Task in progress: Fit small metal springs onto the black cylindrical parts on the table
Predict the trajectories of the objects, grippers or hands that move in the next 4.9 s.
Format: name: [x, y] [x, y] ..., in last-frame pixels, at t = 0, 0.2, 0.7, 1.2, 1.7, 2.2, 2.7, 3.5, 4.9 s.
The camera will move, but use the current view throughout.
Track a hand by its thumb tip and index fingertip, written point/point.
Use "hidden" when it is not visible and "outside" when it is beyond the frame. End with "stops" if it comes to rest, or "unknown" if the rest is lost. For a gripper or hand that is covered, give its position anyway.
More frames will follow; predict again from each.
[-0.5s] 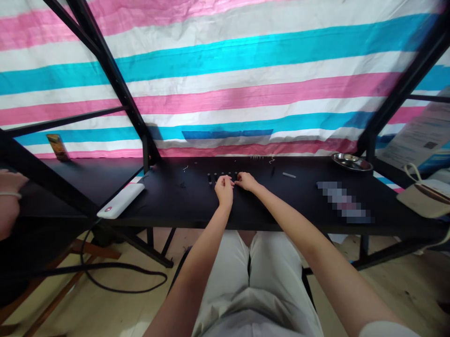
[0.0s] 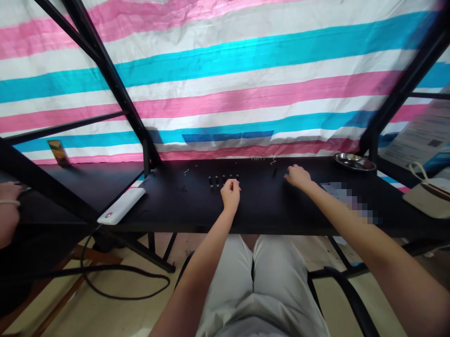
thin gray metal spring strip: [288, 176] [288, 176] [278, 167] [262, 170] [249, 184] [254, 179] [254, 181] hidden hidden
left hand: [236, 181]/[239, 185] [240, 182]/[242, 187] [241, 183]/[243, 188] [248, 185]/[249, 179] [249, 188]/[249, 183] [243, 180]/[243, 178] [249, 184]/[249, 181] [248, 183]/[248, 182] [233, 179]/[238, 184]
right hand: [284, 176]/[286, 172] [287, 177]/[287, 176] [278, 169]/[278, 165] [263, 171]/[262, 169] [251, 186]/[247, 181] [264, 177]/[260, 174] [265, 175]/[261, 176] [251, 187]/[248, 187] [248, 185]/[244, 179]

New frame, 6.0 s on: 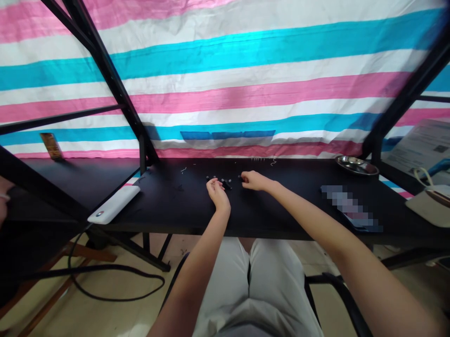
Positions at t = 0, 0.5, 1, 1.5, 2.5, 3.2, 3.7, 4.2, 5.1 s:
left hand: [216, 181]/[217, 180] [216, 183]/[216, 182] [215, 184]/[215, 182] [215, 181]/[216, 179] [188, 181]/[184, 177] [187, 182]/[185, 178] [197, 183]/[199, 178] [231, 192]/[235, 185] [247, 178]/[245, 176]
right hand: [245, 185]/[243, 183] [243, 184]/[242, 183] [245, 187]/[242, 183] [268, 185]/[263, 180] [286, 186]/[285, 180] [302, 185]/[303, 181] [284, 186]/[279, 184] [252, 186]/[251, 182] [256, 174]/[253, 173]

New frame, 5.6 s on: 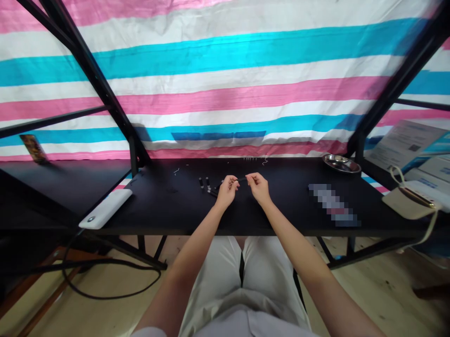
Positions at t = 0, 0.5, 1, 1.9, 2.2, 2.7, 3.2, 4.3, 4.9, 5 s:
black cylindrical part: [235, 183] [234, 184] [238, 184] [268, 170] [267, 171] [269, 171] hidden [270, 171] stops
left hand: [237, 182]/[236, 180] [238, 184]/[235, 182] [239, 185]/[237, 183] [240, 190]/[241, 186] [240, 190]/[241, 187] [237, 187]/[239, 184] [211, 196]/[217, 192] [211, 195]/[213, 193] [211, 192]/[211, 189] [216, 190]/[215, 187]
right hand: [248, 177]/[246, 179] [250, 178]/[248, 178] [242, 186]/[241, 185] [266, 172]/[267, 174] [265, 174]/[267, 175] [267, 177]/[269, 174] [260, 176]/[260, 180] [254, 182]/[254, 185] stops

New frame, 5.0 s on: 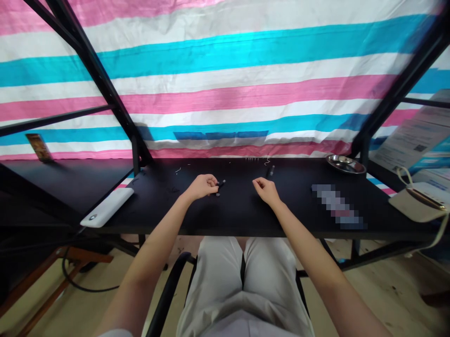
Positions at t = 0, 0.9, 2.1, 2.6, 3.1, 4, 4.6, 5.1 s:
black cylindrical part: [217, 185] [243, 181] [234, 187] [240, 190] [246, 191] [269, 173] stops
left hand: [217, 190]/[216, 186] [247, 184]/[243, 180] [237, 187]/[233, 186] [243, 193]/[239, 191] [244, 192]/[243, 191] [235, 192]/[234, 198] [234, 192]/[233, 198] [232, 189]/[231, 195]
right hand: [254, 182]/[253, 185] [256, 178]/[255, 185] [248, 188]/[246, 188] [243, 191]/[241, 192] [248, 194]/[250, 195] [268, 175]/[269, 176] [271, 177]/[272, 178] [271, 179]/[273, 179]

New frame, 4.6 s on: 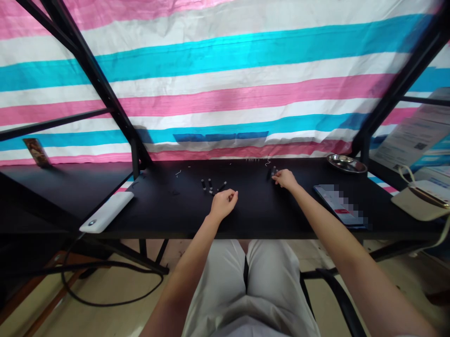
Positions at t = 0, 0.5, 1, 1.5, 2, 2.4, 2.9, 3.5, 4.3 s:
black cylindrical part: [212, 193] [212, 193] [219, 195] [242, 176] [245, 183] [245, 184] [239, 185] hidden hidden
left hand: [237, 194]/[236, 200] [234, 191]/[233, 197] [215, 199]/[220, 197] [239, 180]/[237, 177] [245, 186]/[243, 183] [244, 185]/[242, 183] [242, 184]/[241, 186] [239, 182]/[239, 190] [240, 183]/[239, 190]
right hand: [273, 178]/[273, 179] [272, 180]/[275, 179] [260, 178]/[259, 182] [254, 183]/[251, 179] [255, 182]/[253, 187] [254, 183]/[254, 189] [254, 184]/[253, 189] [252, 185]/[251, 187] [251, 186]/[249, 183]

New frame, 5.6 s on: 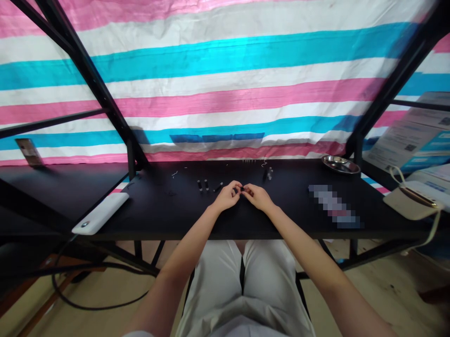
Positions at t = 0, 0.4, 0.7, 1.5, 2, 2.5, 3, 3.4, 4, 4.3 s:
black cylindrical part: [241, 189] [266, 178] [268, 177] stops
black cylindrical part: [219, 186] [219, 186] [219, 186] [220, 185] [221, 184] [221, 185] [224, 185] [245, 188] [243, 186] [242, 184]
left hand: [240, 195]/[242, 188] [238, 194]/[240, 189] [238, 194]/[240, 189] [232, 187]/[234, 187] [222, 184]/[222, 180] [222, 187]/[221, 186] [226, 186]/[225, 185] [243, 192]/[245, 188] [240, 188]/[241, 183] [238, 187]/[240, 182]
right hand: [244, 193]/[243, 191] [264, 180]/[265, 181] [265, 179]/[267, 180] [268, 181]/[271, 182] [269, 181]/[273, 182] [272, 175]/[273, 176] [252, 188]/[251, 185] [247, 190]/[245, 190] [251, 186]/[248, 187] [251, 186]/[247, 185]

